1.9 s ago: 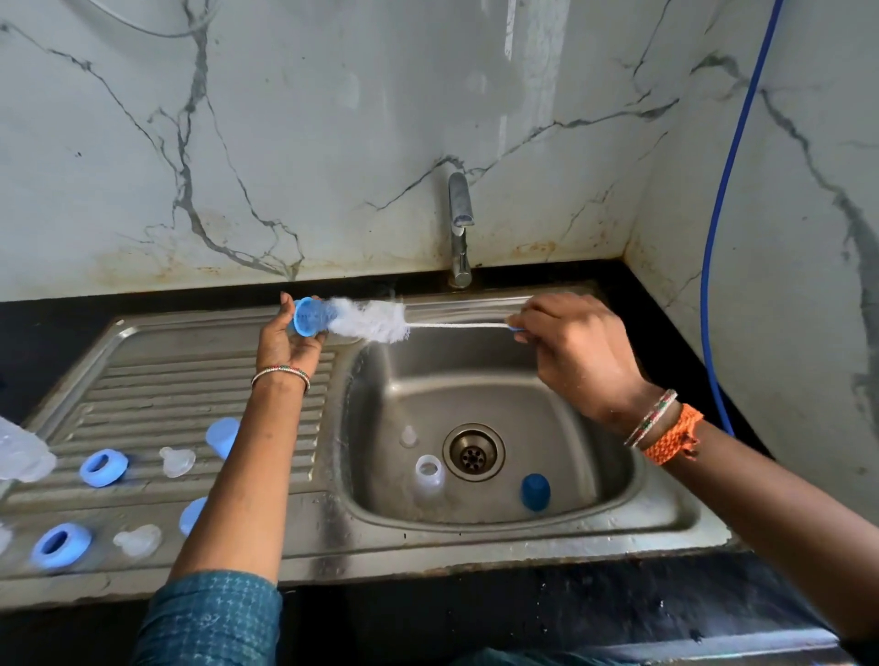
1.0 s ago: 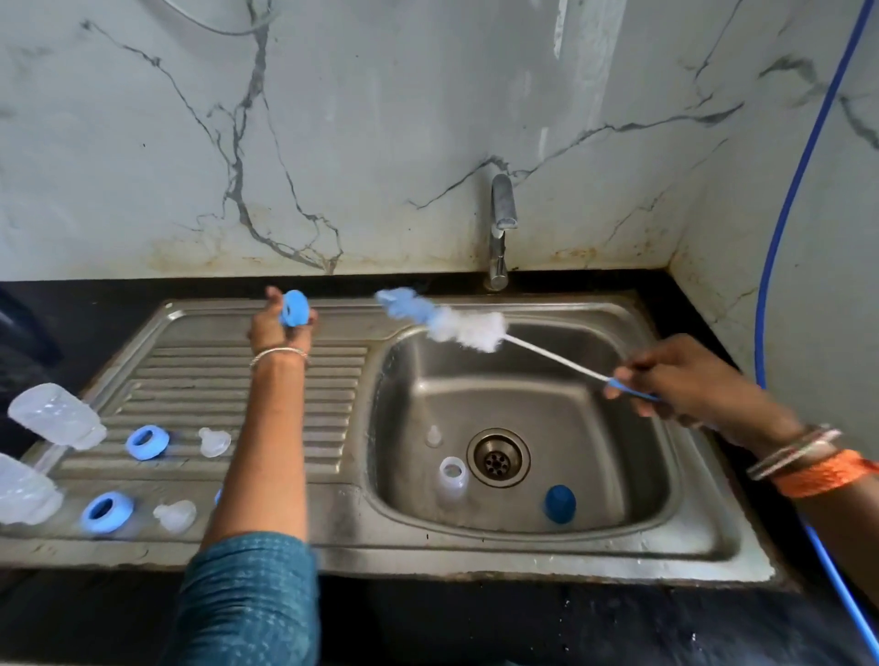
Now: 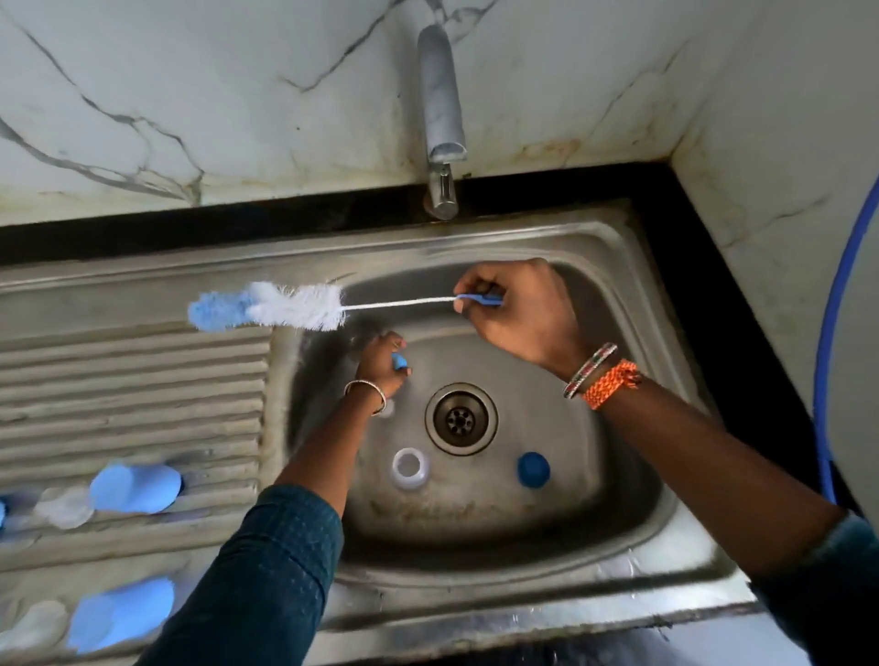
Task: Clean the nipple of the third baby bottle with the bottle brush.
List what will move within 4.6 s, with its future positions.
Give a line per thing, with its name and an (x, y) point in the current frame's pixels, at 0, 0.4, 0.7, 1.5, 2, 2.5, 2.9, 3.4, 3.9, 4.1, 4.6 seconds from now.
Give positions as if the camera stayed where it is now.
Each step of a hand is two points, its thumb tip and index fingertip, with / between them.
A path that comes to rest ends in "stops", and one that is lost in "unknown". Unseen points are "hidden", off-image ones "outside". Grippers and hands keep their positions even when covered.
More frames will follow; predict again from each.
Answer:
blue and white bottle brush: (364, 306) (378, 304) (405, 300) (440, 326) (470, 370) (451, 386) (442, 383) (424, 373) (428, 342) (447, 347) (446, 388)
clear bottle nipple: (386, 408) (386, 408) (386, 408) (292, 316) (224, 304) (228, 304) (216, 287) (200, 286) (185, 285) (192, 290) (185, 289)
left hand: (404, 374)/(399, 353) (393, 369)/(390, 359) (388, 385)/(375, 382) (283, 308)/(291, 311) (204, 289)/(242, 281) (203, 266)/(255, 283) (213, 258)/(239, 263) (216, 277)/(274, 269) (151, 262)/(215, 252) (175, 254)/(223, 260) (197, 254)/(222, 273)
right hand: (462, 300)/(459, 297) (471, 304)/(471, 302) (508, 312)/(506, 308) (553, 355)/(560, 363) (600, 397)/(604, 393) (631, 398)/(626, 403) (576, 410)/(567, 433) (613, 386)/(585, 359) (572, 385)/(605, 371) (625, 387)/(636, 403) (592, 420)/(589, 441)

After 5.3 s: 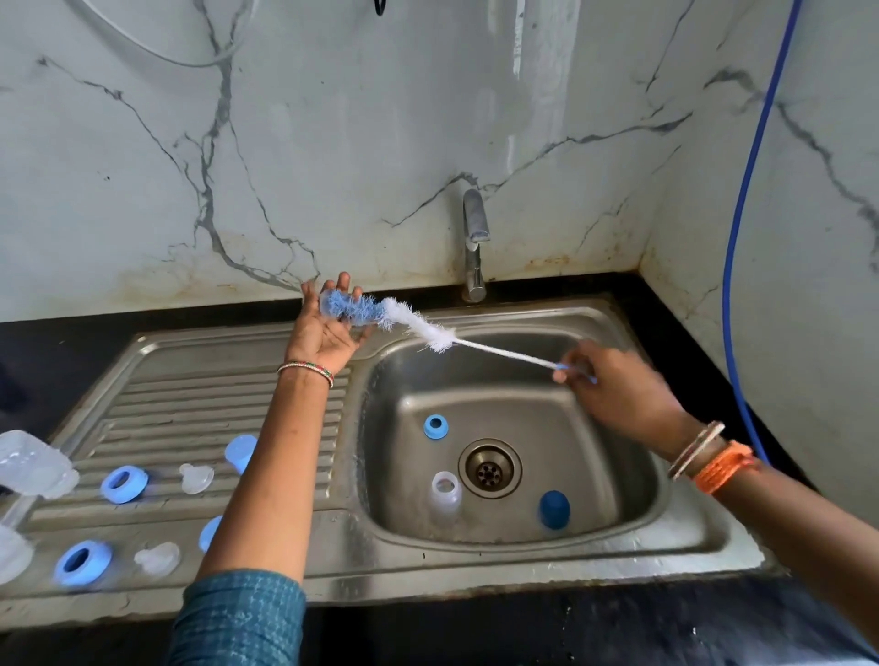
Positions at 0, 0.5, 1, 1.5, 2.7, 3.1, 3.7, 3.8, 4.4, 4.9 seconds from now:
blue and white bottle brush: (470, 345) (468, 378) (464, 389) (473, 354) (472, 365) (464, 359) (468, 355) (478, 355) (492, 396) (459, 338)
clear bottle nipple: (327, 302) (314, 311) (316, 325) (333, 324) hidden hidden hidden (335, 325) (330, 323) (420, 424)
left hand: (315, 275)/(337, 282) (311, 297)/(326, 302) (324, 299)/(334, 294) (329, 305)/(351, 306) (331, 322)/(349, 324) (330, 314)/(355, 329) (308, 312)/(347, 308) (312, 305)/(354, 298) (318, 298)/(346, 291) (425, 429)/(428, 421)
right hand: (557, 372)/(568, 381) (556, 415)/(567, 438) (552, 407)/(559, 430) (573, 376)/(580, 380) (566, 372)/(596, 401) (561, 374)/(580, 384) (559, 376)/(569, 372) (569, 367)/(576, 380) (574, 453)/(601, 468) (514, 363)/(516, 389)

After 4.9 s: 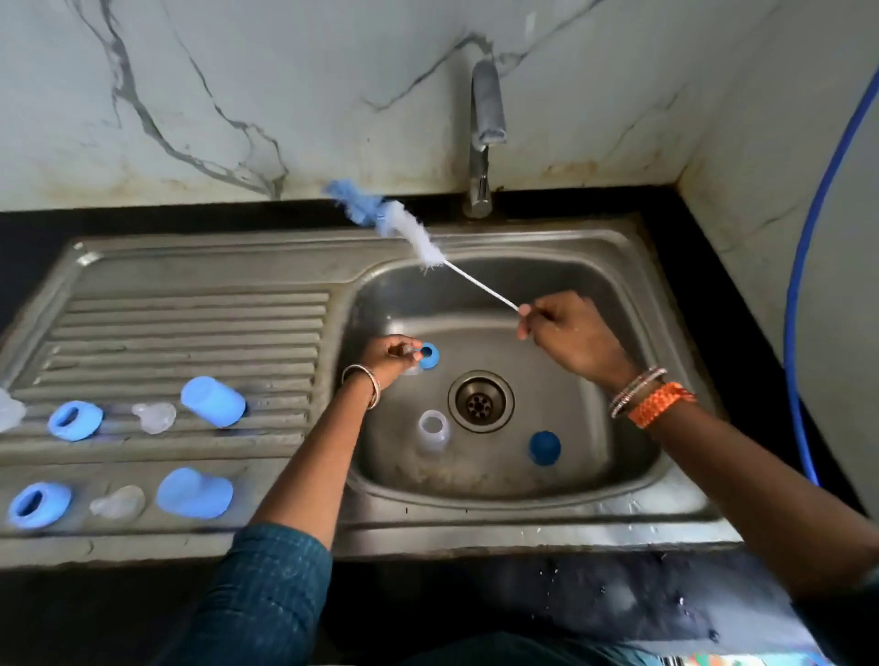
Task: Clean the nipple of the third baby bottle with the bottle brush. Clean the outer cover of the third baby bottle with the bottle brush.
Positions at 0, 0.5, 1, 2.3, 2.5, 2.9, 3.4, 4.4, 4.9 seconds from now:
blue and white bottle brush: (457, 271) (440, 312) (478, 281) (516, 289) (515, 275) (495, 316) (479, 356) (477, 353) (475, 344)
clear bottle nipple: (408, 357) (404, 378) (400, 397) stops
dark blue bottle cover: (545, 448) (545, 448) (553, 447) (353, 266) (360, 266) (341, 272) (332, 277) (323, 276) (315, 271)
left hand: (414, 363)/(417, 353) (408, 392)/(408, 394) (543, 453)/(567, 435) (336, 235)/(348, 252) (350, 240)/(362, 262) (323, 260)/(341, 265) (325, 254)/(331, 260) (311, 255)/(328, 257) (297, 246)/(318, 242)
right hand: (522, 305)/(522, 337) (504, 323)/(508, 341) (543, 295)/(555, 324) (649, 321)/(637, 299) (665, 296)/(654, 267) (606, 332)/(602, 355) (569, 387)/(570, 426) (565, 376)/(578, 424) (579, 363)/(586, 406)

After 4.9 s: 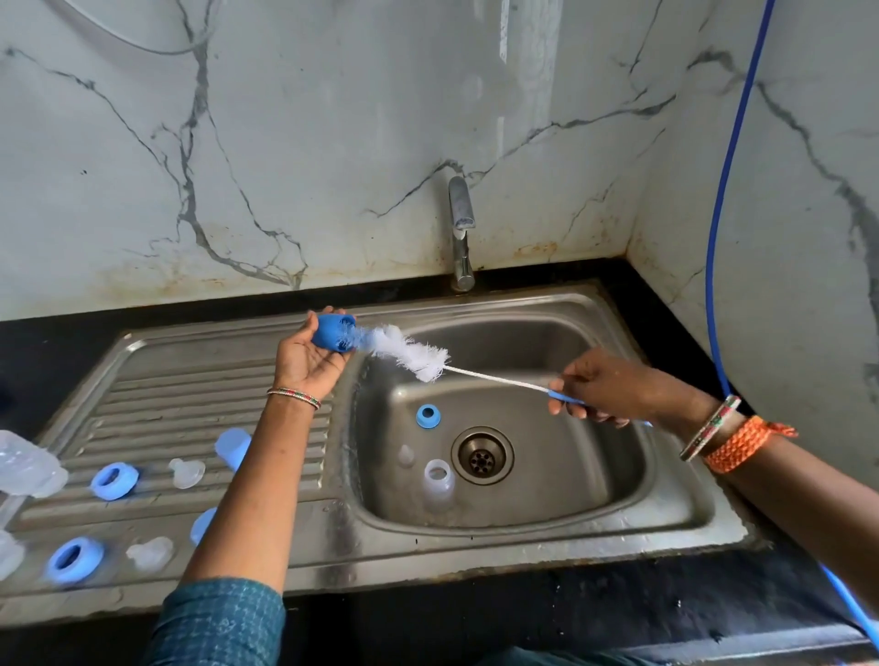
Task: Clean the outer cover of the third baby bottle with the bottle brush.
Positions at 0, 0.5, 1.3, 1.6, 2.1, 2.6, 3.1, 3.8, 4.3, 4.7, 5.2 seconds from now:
blue and white bottle brush: (463, 372) (469, 367) (463, 334) (462, 354) (444, 369) (439, 369) (443, 386) (454, 352) (455, 370) (457, 399) (472, 404)
dark blue bottle cover: (334, 332) (340, 333) (338, 339) (333, 332) (320, 337) (320, 332) (325, 349) (328, 345) (332, 347) (340, 359) (352, 376)
left hand: (321, 313)/(336, 311) (328, 313)/(341, 316) (330, 321)/(341, 324) (319, 316)/(338, 319) (310, 309)/(328, 319) (302, 304)/(327, 317) (324, 324)/(327, 333) (326, 320)/(321, 329) (318, 318)/(336, 338) (338, 338)/(337, 346) (350, 354)/(355, 363)
right hand: (547, 381)/(556, 413) (550, 372)/(559, 410) (585, 333)/(562, 318) (551, 360)/(555, 386) (535, 382)/(533, 415) (535, 392)/(518, 417) (533, 392)/(521, 417) (570, 373)/(547, 355) (546, 395)/(540, 407) (539, 412)/(529, 438) (558, 424)/(549, 452)

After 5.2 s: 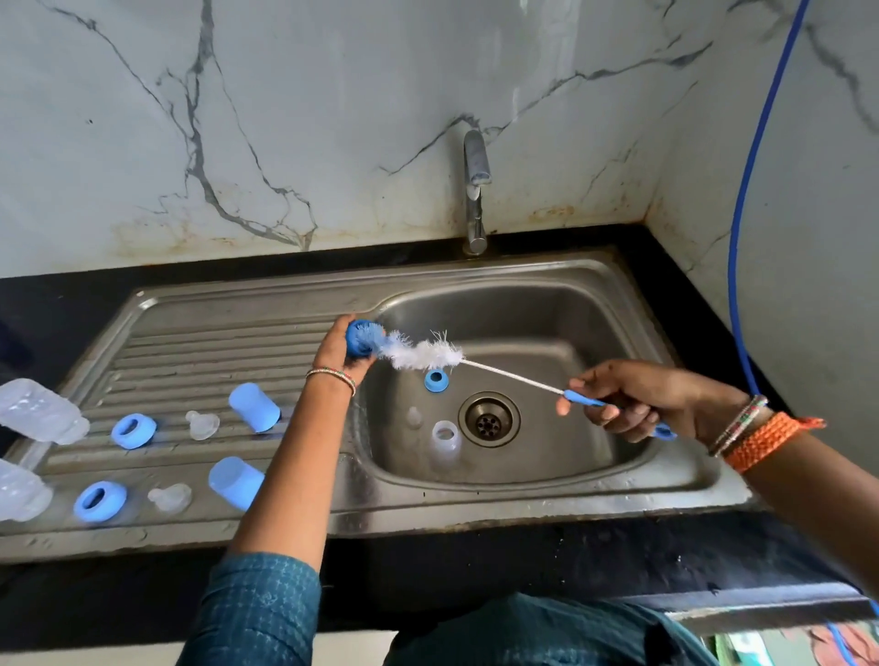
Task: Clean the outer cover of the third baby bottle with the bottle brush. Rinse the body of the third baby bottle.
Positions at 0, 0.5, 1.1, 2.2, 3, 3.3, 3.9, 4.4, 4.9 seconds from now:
blue and white bottle brush: (481, 367) (690, 318) (718, 348) stops
dark blue bottle cover: (361, 338) (446, 322) (545, 370) (526, 469) stops
small clear baby bottle body: (445, 441) (445, 441) (445, 441) (445, 441) (453, 287) (442, 282) (436, 295) (450, 304) (459, 281)
chrome tap handle: (474, 238) (474, 238) (474, 238) (474, 238) (474, 238) (476, 238) (471, 228) (469, 213) (469, 213)
left hand: (360, 315)/(365, 323) (440, 310)/(463, 317) (554, 339)/(557, 358) (403, 393)/(409, 383) (447, 271)/(451, 273) (435, 260)/(444, 269) (431, 269)/(438, 283) (437, 276)/(460, 298) (468, 259)/(486, 279)
right hand: (568, 385)/(558, 411) (715, 386)/(713, 394) (582, 395)/(601, 339) (458, 443)/(466, 401) (481, 234)/(480, 250) (476, 238)/(471, 242) (477, 247)/(473, 240) (478, 259)/(472, 261) (471, 239)/(463, 253)

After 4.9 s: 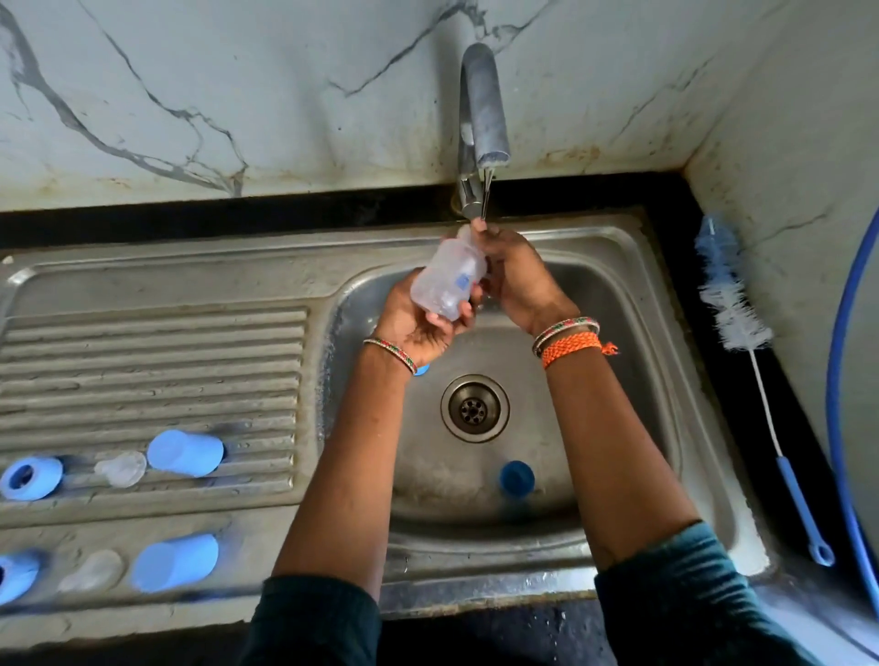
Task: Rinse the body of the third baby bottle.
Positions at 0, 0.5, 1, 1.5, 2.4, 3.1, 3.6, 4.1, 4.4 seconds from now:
small clear baby bottle body: (449, 276) (459, 266) (461, 268) (464, 266) (443, 246) (465, 264) (448, 266) (450, 262) (448, 258)
left hand: (466, 266)/(487, 287) (434, 259)/(481, 302) (442, 259)/(476, 278) (442, 274)/(483, 287) (451, 233)/(437, 250) (437, 262)/(477, 279) (424, 251)/(437, 262) (432, 239)/(454, 262) (425, 240)/(438, 253)
right hand: (469, 223)/(457, 245) (457, 216)/(466, 233) (465, 221)/(477, 237) (460, 218)/(470, 231) (462, 198)/(462, 217) (447, 223)/(446, 215) (460, 203)/(481, 214) (494, 267)/(475, 248) (507, 279)/(462, 252)

